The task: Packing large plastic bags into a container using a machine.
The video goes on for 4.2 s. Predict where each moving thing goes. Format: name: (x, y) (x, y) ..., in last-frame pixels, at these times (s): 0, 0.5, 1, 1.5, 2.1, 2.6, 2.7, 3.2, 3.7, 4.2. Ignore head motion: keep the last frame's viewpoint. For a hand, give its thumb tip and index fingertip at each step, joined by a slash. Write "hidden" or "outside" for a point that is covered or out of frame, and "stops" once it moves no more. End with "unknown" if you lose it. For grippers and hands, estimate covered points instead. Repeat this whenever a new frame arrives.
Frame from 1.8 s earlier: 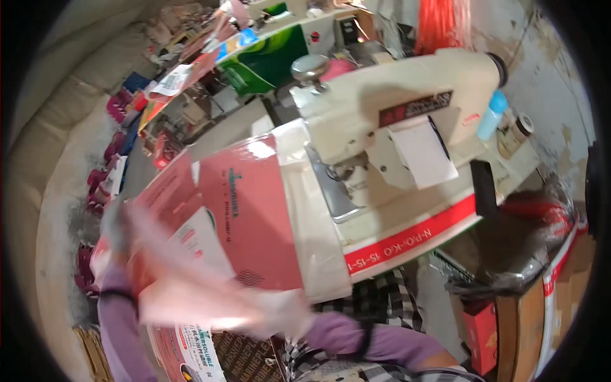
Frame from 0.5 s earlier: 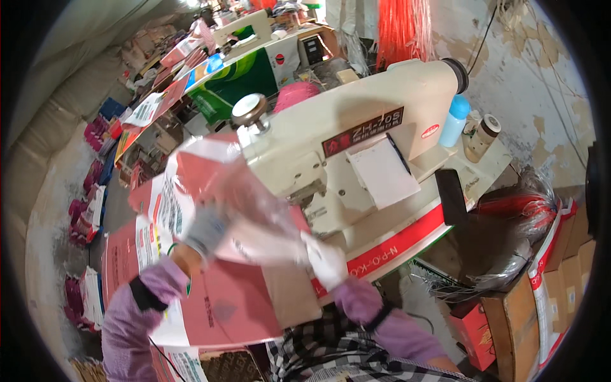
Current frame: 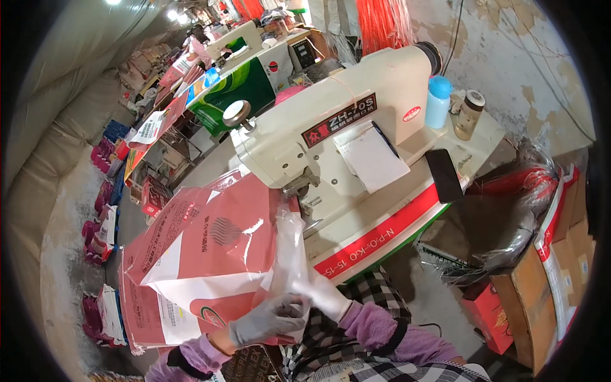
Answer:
red and white plastic bag: (215, 248) (220, 249) (219, 251) (223, 243) (237, 257) (234, 251) (229, 247) (208, 253) (214, 255) (204, 253)
left hand: (297, 311)/(303, 307) (317, 310)/(299, 287) (277, 299)/(282, 294) (293, 293)/(293, 289) (327, 340)/(333, 330) (297, 323)/(290, 319) (333, 336)/(324, 332) (314, 313)/(314, 309) (328, 321)/(320, 307) (296, 304)/(297, 301)
right hand: (305, 274)/(293, 279) (313, 298)/(305, 303) (305, 289)/(292, 295) (296, 310)/(289, 297) (327, 301)/(330, 274) (312, 247)/(305, 230) (303, 236)/(300, 216) (304, 241)/(308, 242) (323, 311)/(314, 302) (323, 290)/(330, 249)

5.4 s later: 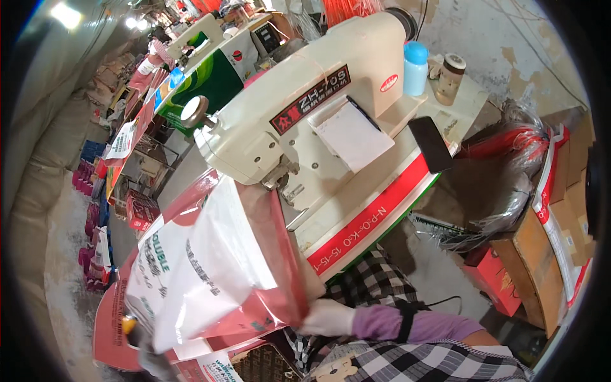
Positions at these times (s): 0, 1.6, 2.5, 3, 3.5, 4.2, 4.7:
red and white plastic bag: (196, 277) (202, 251) (137, 341) outside outside (200, 378) (200, 378)
left hand: (144, 346)/(140, 340) (223, 342)/(200, 331) (259, 351)/(277, 338) outside outside (274, 274)/(272, 275) (239, 294)/(235, 288)
right hand: (301, 331)/(310, 329) (328, 282)/(341, 280) (260, 274)/(248, 271) (256, 342)/(236, 342) (272, 330)/(263, 321) (290, 251)/(293, 248) (289, 265)/(303, 265)

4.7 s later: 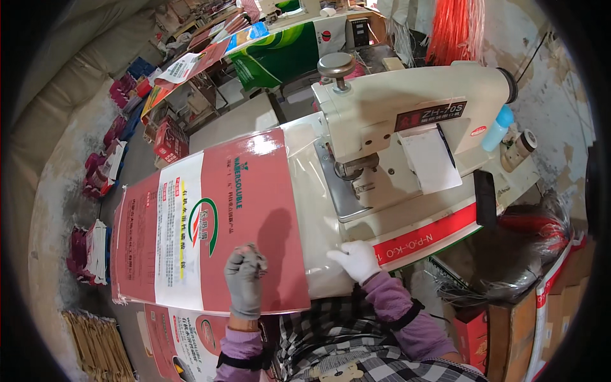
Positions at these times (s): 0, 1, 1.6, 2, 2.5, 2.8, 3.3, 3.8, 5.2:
red and white plastic bag: (200, 229) (200, 232) (197, 234) (200, 263) (198, 260) (197, 280) (228, 234) (284, 242) (225, 216)
left hand: (268, 263)/(267, 257) (288, 266)/(285, 258) (277, 285)/(275, 291) (226, 372)/(222, 371) (218, 366)/(209, 359) (200, 375)/(197, 366) (282, 165)/(282, 163) (318, 178)/(326, 173) (322, 276)/(322, 269)
right hand: (325, 253)/(336, 258) (288, 289)/(294, 274) (289, 316)/(273, 313) (276, 267)/(281, 258) (315, 219)/(314, 214) (266, 247)/(258, 239) (323, 320)/(321, 307) (392, 305)/(388, 294) (324, 267)/(317, 248)

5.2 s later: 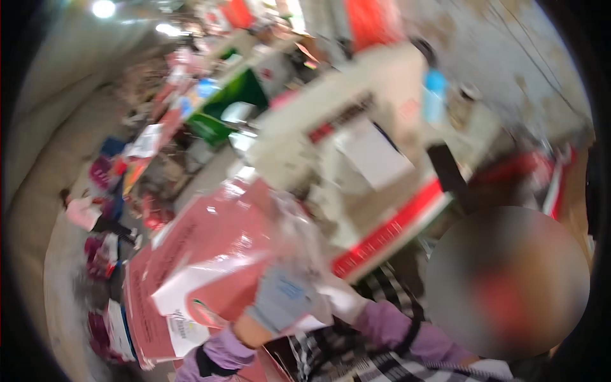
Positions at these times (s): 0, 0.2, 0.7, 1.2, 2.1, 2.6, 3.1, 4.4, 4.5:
red and white plastic bag: (229, 263) (267, 258) (271, 256) (253, 257) (242, 241) (203, 238) (244, 257) (225, 230) (191, 279)
left hand: (313, 294)/(313, 289) (337, 310)/(335, 303) (334, 331)/(334, 327) (349, 323)/(345, 313) (275, 280)/(281, 267) (131, 167)/(131, 166) (315, 293)/(310, 278) (193, 316)/(192, 307) (173, 338)/(175, 334)
right hand: (315, 286)/(308, 272) (328, 297)/(326, 277) (335, 304)/(344, 276) (319, 241)/(318, 237) (323, 246)/(323, 220) (297, 274)/(289, 265) (329, 335)/(332, 332) (281, 301)/(282, 291) (272, 341)/(266, 327)

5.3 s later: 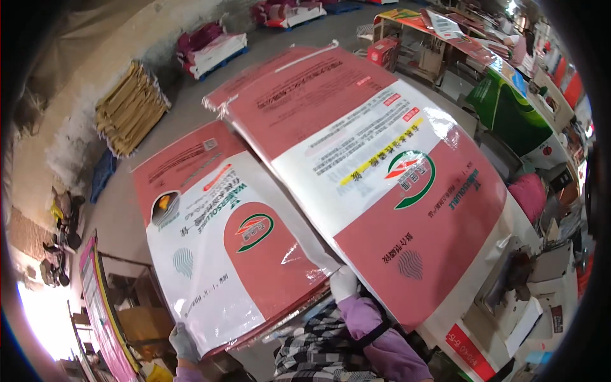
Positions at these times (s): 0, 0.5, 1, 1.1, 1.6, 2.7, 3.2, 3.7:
red and white plastic bag: (229, 239) (241, 249) (255, 242) (224, 246) (298, 273) stops
red and white plastic bag: (372, 167) (372, 167) (372, 167) (372, 167) (372, 167) (390, 174) stops
left hand: (178, 325)/(183, 325) (193, 321)/(197, 321) (206, 316)/(204, 311) (197, 310)/(192, 305) (429, 311)/(434, 301) (434, 300)/(438, 300) (435, 303)/(434, 304) (424, 316)/(429, 316)
right hand: (323, 264)/(319, 269) (331, 269)/(339, 260) (347, 257)/(355, 248) (339, 269)/(345, 260) (393, 341)/(390, 334) (441, 310)/(439, 311) (441, 312)/(436, 316) (428, 307)/(422, 308)

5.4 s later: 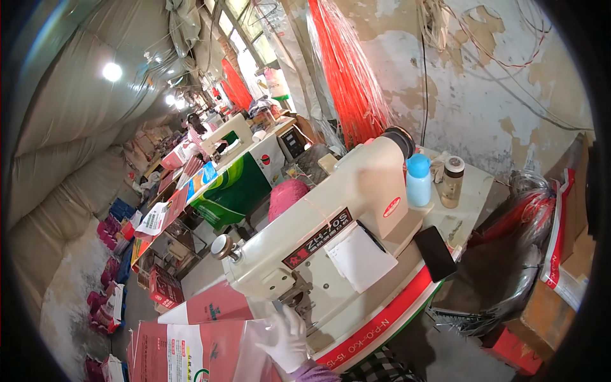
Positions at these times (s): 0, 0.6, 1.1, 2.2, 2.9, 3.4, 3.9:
red and white plastic bag: (196, 358) outside (237, 364) (229, 302) (224, 349) (230, 342) (217, 357)
left hand: outside outside (191, 311)/(192, 303) (231, 344)/(232, 337) outside outside outside
right hand: (259, 342)/(270, 319) (261, 343)/(263, 337) (315, 379)/(311, 371) (314, 332)/(307, 321) outside/(318, 367) (306, 341)/(308, 333) (304, 340)/(301, 316)

